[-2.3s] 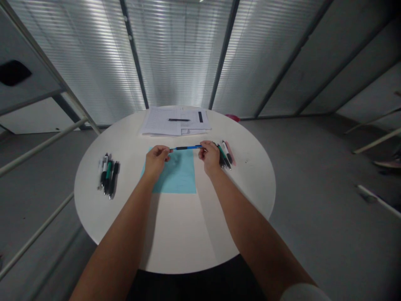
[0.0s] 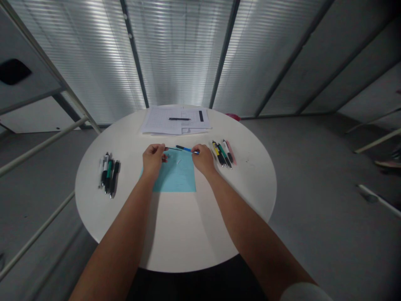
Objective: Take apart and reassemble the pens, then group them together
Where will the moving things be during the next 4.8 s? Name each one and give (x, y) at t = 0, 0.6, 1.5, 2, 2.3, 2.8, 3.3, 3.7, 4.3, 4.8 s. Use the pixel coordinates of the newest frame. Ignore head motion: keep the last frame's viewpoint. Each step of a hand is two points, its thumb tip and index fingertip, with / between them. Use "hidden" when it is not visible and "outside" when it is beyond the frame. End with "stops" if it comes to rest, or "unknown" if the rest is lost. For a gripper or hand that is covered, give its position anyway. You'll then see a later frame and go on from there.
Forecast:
blue pen barrel with black grip: (187, 150) (185, 154) (185, 154) (187, 155) (187, 155) (187, 155) (187, 153) (198, 140) (193, 152) (192, 154)
thin pen ink refill: (173, 149) (172, 151) (177, 154) stops
left hand: (165, 145)/(164, 148) (168, 146)/(167, 149) (172, 153)/(173, 150) (148, 149)/(148, 146) stops
right hand: (197, 155)/(192, 152) (183, 155)/(183, 154) (186, 156)/(184, 155) (202, 144)/(199, 143) (200, 147)/(197, 144) (195, 152)/(190, 149) (189, 154)/(187, 153) (200, 145)/(197, 138) (190, 154)/(189, 153) (187, 154)/(188, 154)

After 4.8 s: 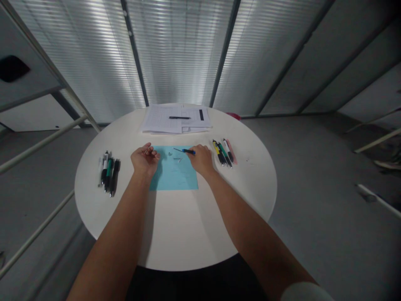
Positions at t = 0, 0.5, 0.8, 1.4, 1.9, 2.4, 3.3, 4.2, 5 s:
blue pen barrel with black grip: (192, 152) (189, 152) (190, 148) (190, 150) (189, 151) (188, 151) (199, 139) (204, 137) (191, 151)
thin pen ink refill: (179, 150) (177, 150) (172, 146) (168, 145) (167, 145) (173, 147) (197, 132) hidden hidden
left hand: (149, 149)/(149, 144) (175, 151)/(173, 153) (166, 143)/(168, 146) (163, 142)/(164, 144) (162, 142)/(163, 144) (170, 145)/(171, 148) (171, 151)/(173, 148) stops
right hand: (188, 153)/(188, 152) (183, 152)/(181, 152) (183, 150)/(184, 146) (183, 150)/(181, 146) (182, 150)/(181, 146) (182, 151)/(179, 146) (200, 140)/(194, 140) (205, 139)/(199, 138) (189, 153)/(185, 151)

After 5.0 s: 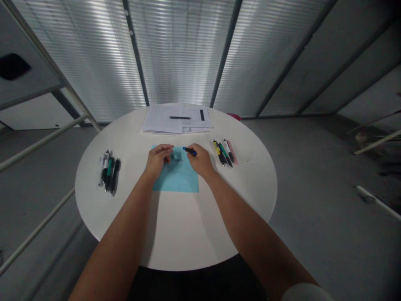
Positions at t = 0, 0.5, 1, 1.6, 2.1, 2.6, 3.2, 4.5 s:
blue pen barrel with black grip: (192, 151) (190, 153) (192, 148) (193, 147) (202, 148) (194, 158) (192, 163) (192, 163)
thin pen ink refill: hidden hidden (175, 153) (176, 154) (174, 151) (177, 158) (177, 158) (186, 144)
left hand: (172, 152)/(173, 149) (177, 154)/(178, 151) (181, 155)/(180, 157) (183, 156)/(182, 155) (175, 154)/(178, 152) (176, 161)/(179, 159) (176, 154)/(176, 155) (171, 145)/(171, 146)
right hand: (189, 153)/(186, 151) (191, 153)/(182, 148) (201, 147)/(203, 133) (192, 144)/(201, 132) (207, 142)/(204, 138) (191, 155)/(187, 151) (182, 158)/(182, 157) (200, 136)/(196, 142)

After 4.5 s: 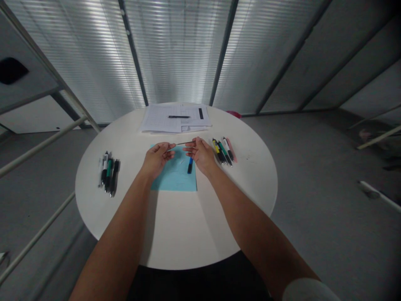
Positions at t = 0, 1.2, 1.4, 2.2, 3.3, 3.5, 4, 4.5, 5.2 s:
blue pen barrel with black grip: (191, 161) (191, 161) (191, 161) (191, 161) (190, 155) (191, 154) (190, 154) (189, 152) (187, 151)
thin pen ink refill: (184, 143) (181, 145) (180, 145) (174, 144) (178, 157) stops
left hand: (169, 144)/(169, 146) (172, 147)/(171, 147) (172, 147)/(172, 148) (170, 146)/(169, 147) (179, 162)/(179, 159) (179, 160)/(179, 160) (181, 154)/(181, 155) (180, 154)/(180, 154) (177, 150)/(180, 151)
right hand: (198, 135)/(194, 140) (194, 137)/(191, 142) (191, 140)/(188, 143) (190, 158)/(181, 156) (193, 155)/(188, 156) (194, 154)/(189, 154) (194, 153)/(188, 153) (191, 154)/(184, 154) (181, 151)/(179, 151)

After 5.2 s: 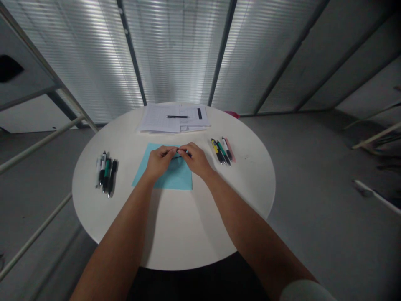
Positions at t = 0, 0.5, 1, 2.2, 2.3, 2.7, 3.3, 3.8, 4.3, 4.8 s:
blue pen barrel with black grip: (186, 151) (198, 139) (187, 151) (187, 150) (187, 151) (187, 152) (187, 149) (185, 151) (185, 151) (188, 148)
thin pen ink refill: (176, 157) (177, 157) (175, 156) (171, 146) (171, 146) (167, 144) (163, 143) (163, 143) (163, 143) (178, 141)
left hand: (175, 151)/(179, 151) (168, 156)/(170, 151) (170, 157)/(171, 157) (176, 151)/(178, 148) (177, 150)/(179, 149) (172, 146)/(173, 147) (166, 143)/(167, 143) (166, 142)/(166, 144) (166, 142)/(166, 143) (177, 149)/(179, 146)
right hand: (180, 151)/(178, 152) (196, 140)/(193, 137) (184, 154)/(181, 149) (181, 150)/(179, 149) (181, 151)/(178, 150) (179, 153)/(178, 147) (184, 148)/(178, 142) (181, 151)/(176, 148) (181, 151)/(176, 148) (185, 147)/(181, 144)

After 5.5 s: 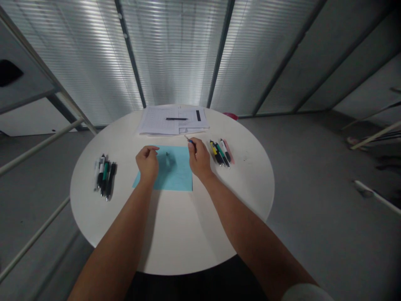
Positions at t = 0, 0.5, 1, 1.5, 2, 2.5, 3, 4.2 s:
blue pen barrel with black grip: (192, 143) (197, 141) (192, 150) (188, 148) (192, 145) (186, 150) (180, 150) (183, 152)
thin pen ink refill: (187, 138) (195, 135) hidden hidden hidden hidden hidden hidden
small pen tip cone: (167, 154) (167, 154) (167, 155) (166, 156) (163, 152) (169, 146) (169, 146) (171, 150)
left hand: (157, 152)/(158, 150) (162, 155)/(162, 147) (166, 157)/(166, 151) (169, 157)/(167, 155) (167, 150)/(167, 149) (170, 147)/(170, 146) (170, 147)/(170, 145) (173, 150)/(172, 152)
right hand: (192, 144)/(189, 141) (196, 143)/(192, 140) (196, 141)/(193, 141) (184, 147)/(183, 145) (191, 143)/(187, 140) (181, 149)/(179, 148) (179, 152)/(174, 146) (178, 153)/(179, 150)

